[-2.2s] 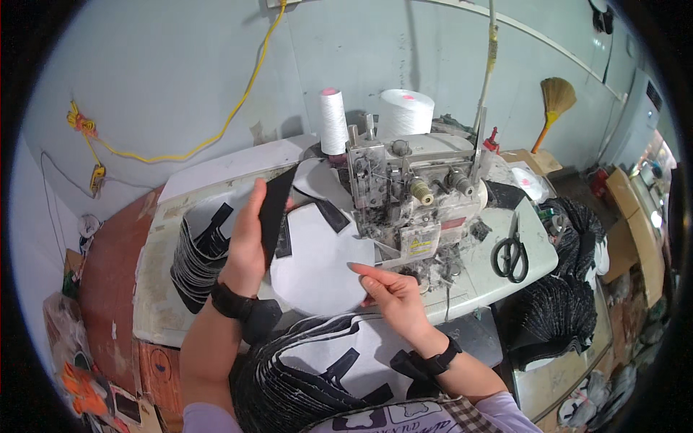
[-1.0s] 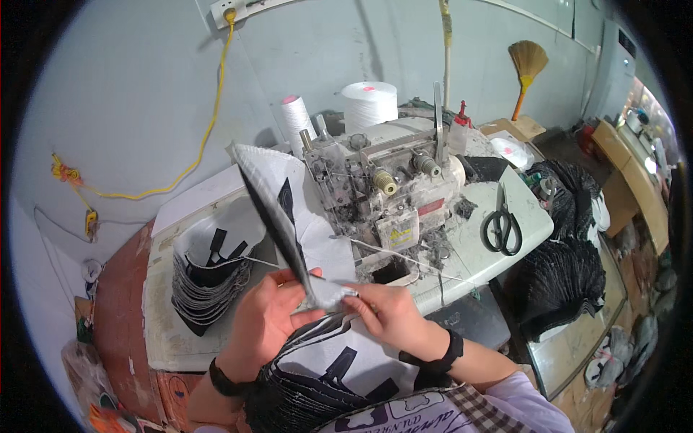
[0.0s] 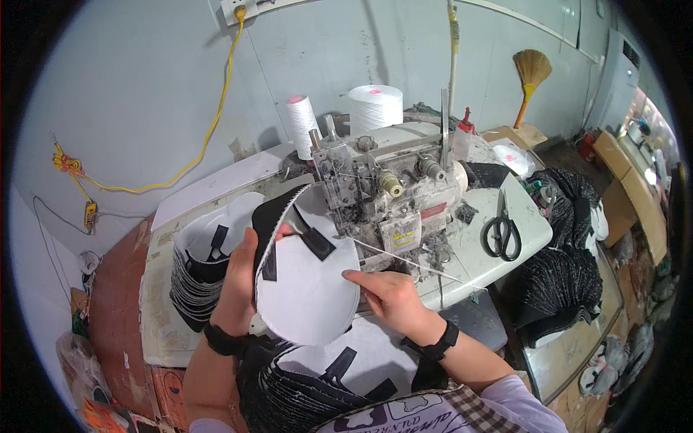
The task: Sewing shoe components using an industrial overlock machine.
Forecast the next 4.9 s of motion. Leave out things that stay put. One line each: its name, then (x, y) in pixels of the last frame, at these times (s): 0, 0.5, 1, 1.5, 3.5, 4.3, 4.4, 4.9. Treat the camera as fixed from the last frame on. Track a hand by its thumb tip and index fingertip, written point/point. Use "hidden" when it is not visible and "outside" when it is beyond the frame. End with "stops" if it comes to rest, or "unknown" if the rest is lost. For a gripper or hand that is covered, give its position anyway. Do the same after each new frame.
black and white fabric shoe upper: (305, 263) (276, 244) (276, 203) (229, 227) (213, 238) stops
black and white fabric shoe upper: (352, 366) (352, 366) (352, 366) (336, 377) (284, 275) (330, 271) (322, 270) (282, 246)
left hand: (250, 228)/(285, 232) (251, 291)/(253, 283) (272, 233)/(265, 248) (238, 243)/(239, 244) (297, 342)/(294, 324) (264, 257)/(304, 260) (260, 247)/(298, 245) (254, 284)/(263, 262)
right hand: (367, 291)/(349, 273) (359, 274)/(344, 256) (351, 347)/(349, 330) (369, 337)/(369, 331) (358, 284)/(339, 270) (364, 292)/(347, 271) (366, 291)/(347, 274) (360, 276)/(344, 258)

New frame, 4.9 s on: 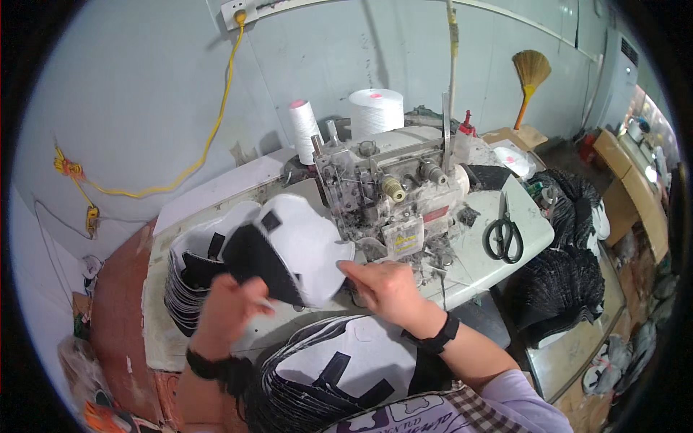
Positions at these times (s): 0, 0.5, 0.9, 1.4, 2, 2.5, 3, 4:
black and white fabric shoe upper: (284, 251) (282, 208) (232, 226) (211, 246) stops
black and white fabric shoe upper: (352, 363) (352, 363) (327, 373) (311, 298) (286, 278) (315, 238) (317, 278) (285, 206)
left hand: (255, 289)/(264, 267) (274, 229)/(263, 250) (244, 252)/(246, 252) (285, 266)/(299, 237) (298, 339)/(302, 321) (301, 310)/(312, 303) (261, 251)/(292, 250) (275, 236)/(266, 243)
right hand: (361, 280)/(345, 263) (346, 349)/(345, 334) (368, 337)/(367, 333) (367, 269)/(355, 258) (359, 289)/(342, 276) (362, 311)/(346, 296) (369, 297)/(349, 279) (342, 352)/(339, 335)

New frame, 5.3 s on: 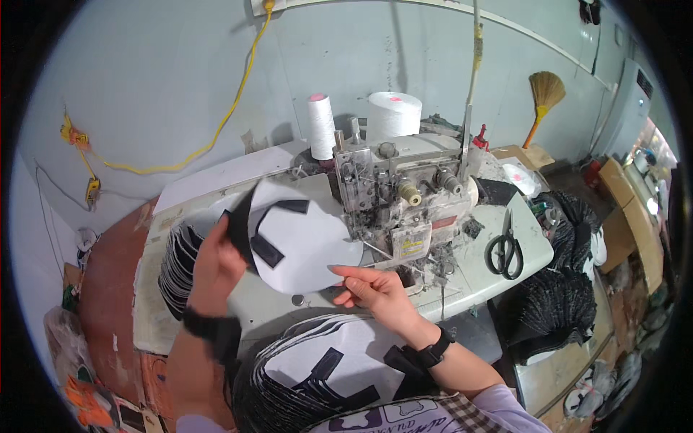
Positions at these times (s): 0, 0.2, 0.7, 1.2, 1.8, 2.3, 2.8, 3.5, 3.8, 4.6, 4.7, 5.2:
black and white fabric shoe upper: (290, 238) (298, 270) (357, 213) (326, 259) (308, 255) (302, 187) (234, 219) stops
black and white fabric shoe upper: (341, 366) (341, 366) (341, 366) (341, 366) (341, 366) (341, 366) (337, 295) (297, 261) (338, 242) (321, 257) (313, 242) (301, 255)
left hand: (217, 231)/(232, 226) (290, 329)/(294, 310) (310, 299)/(317, 286) (289, 239)/(301, 236) (323, 306)/(326, 295) (291, 213)/(297, 199) (322, 337)/(309, 261) (243, 277)/(258, 279) (317, 305)/(333, 292) (277, 224)/(293, 233) (271, 216)/(281, 221) (321, 292)/(322, 281)
right hand: (349, 281)/(335, 268) (361, 286)/(346, 270) (365, 320)/(346, 303) (372, 298)/(359, 274) (378, 280)/(377, 271) (345, 342)/(345, 334) (383, 262)/(379, 254) (356, 284)/(341, 268) (374, 297)/(358, 281) (373, 296)/(360, 275) (370, 293)/(357, 274) (371, 291)/(364, 282)

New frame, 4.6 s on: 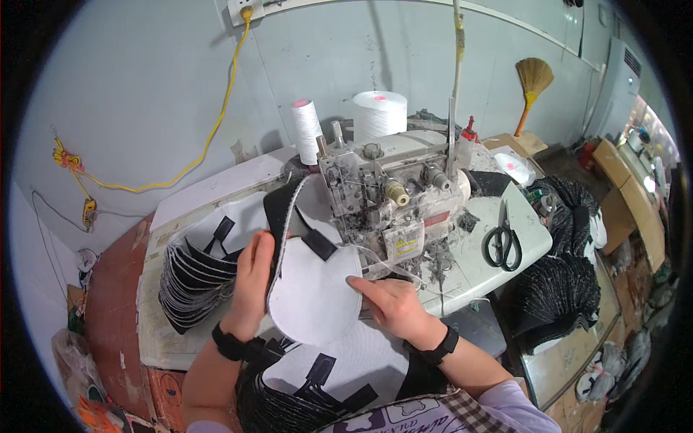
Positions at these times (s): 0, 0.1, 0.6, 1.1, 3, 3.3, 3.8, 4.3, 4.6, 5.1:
black and white fabric shoe upper: (311, 265) (301, 251) (291, 265) (277, 195) (217, 238) (217, 238) (217, 238) (217, 238) hidden hidden
black and white fabric shoe upper: (338, 371) (338, 371) (338, 371) (338, 371) (340, 278) (310, 260) (295, 268) (286, 191) (230, 228) (216, 235)
black and white fabric shoe upper: hidden hidden hidden hidden (340, 366) (340, 366) (340, 366) (340, 366) (346, 361) (316, 277)
left hand: (266, 235)/(283, 243) (259, 228)/(270, 232) (315, 300)/(316, 288) (274, 226)/(280, 221) (285, 271)/(308, 273) (268, 232)/(282, 231) (311, 313)/(319, 303) (286, 223)/(289, 213) (241, 259)/(247, 257) (262, 231)/(297, 226)
right hand: (368, 299)/(353, 280) (365, 296)/(350, 279) (366, 294)/(358, 286) (337, 345)/(336, 335) (362, 306)/(352, 277) (369, 302)/(352, 280) (364, 283)/(360, 267) (349, 341)/(349, 333) (372, 324)/(371, 319) (364, 274)/(353, 261)

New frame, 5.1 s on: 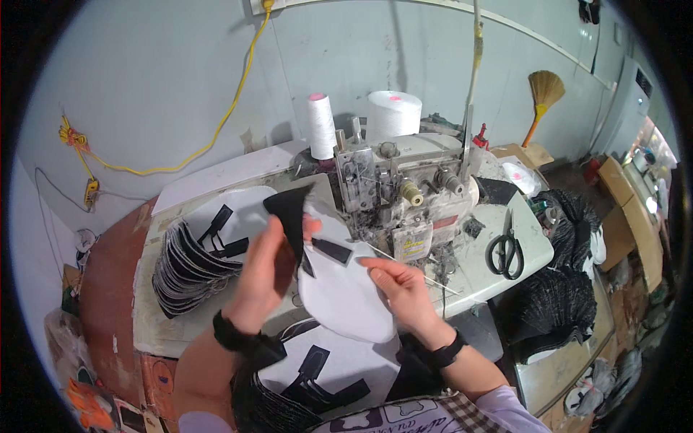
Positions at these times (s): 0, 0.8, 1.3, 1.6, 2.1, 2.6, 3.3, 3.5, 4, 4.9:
black and white fabric shoe upper: (328, 271) (344, 246) (338, 229) (324, 264) (295, 249) (290, 189) (229, 220) stops
black and white fabric shoe upper: (334, 368) (334, 368) (334, 368) (334, 368) (334, 368) (334, 368) (342, 299) (326, 262) (301, 272) (348, 271)
left hand: (273, 221)/(308, 219) (316, 299)/(331, 286) (286, 258)/(317, 263) (272, 228)/(305, 236) (279, 289)/(284, 289) (278, 233)/(264, 238) (294, 288)/(303, 253) (256, 218)/(299, 221) (286, 321)/(288, 302) (281, 252)/(306, 254)
right hand: (371, 271)/(361, 258) (376, 300)/(359, 281) (366, 304)/(356, 280) (375, 296)/(360, 275) (370, 280)/(358, 261) (329, 341)/(330, 327) (386, 270)/(381, 259) (375, 273)/(365, 259) (360, 287)/(348, 268) (374, 299)/(362, 272)

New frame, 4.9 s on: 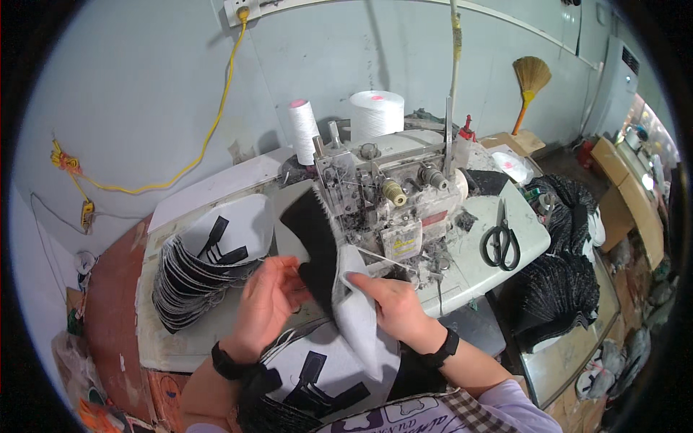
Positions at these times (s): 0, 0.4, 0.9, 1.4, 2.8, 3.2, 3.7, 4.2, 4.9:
black and white fabric shoe upper: (336, 276) (298, 243) (286, 244) (283, 201) (220, 237) stops
black and white fabric shoe upper: (328, 371) (328, 371) (328, 371) (328, 371) (289, 280) (327, 243) (334, 270) (286, 228) (280, 204)
left hand: (271, 261)/(296, 261) (260, 230)/(265, 226) (312, 281)/(311, 274) (269, 239)/(260, 216) (273, 335)/(270, 317) (313, 310)/(325, 299) (273, 263)/(297, 260) (251, 241)/(254, 240) (270, 241)/(259, 244)
right hand: (368, 300)/(353, 275) (359, 292)/(346, 272) (352, 311)/(351, 302) (331, 344)/(329, 334) (350, 292)/(336, 275) (375, 305)/(354, 287) (362, 301)/(352, 275) (359, 288)/(343, 269) (327, 346)/(323, 332)

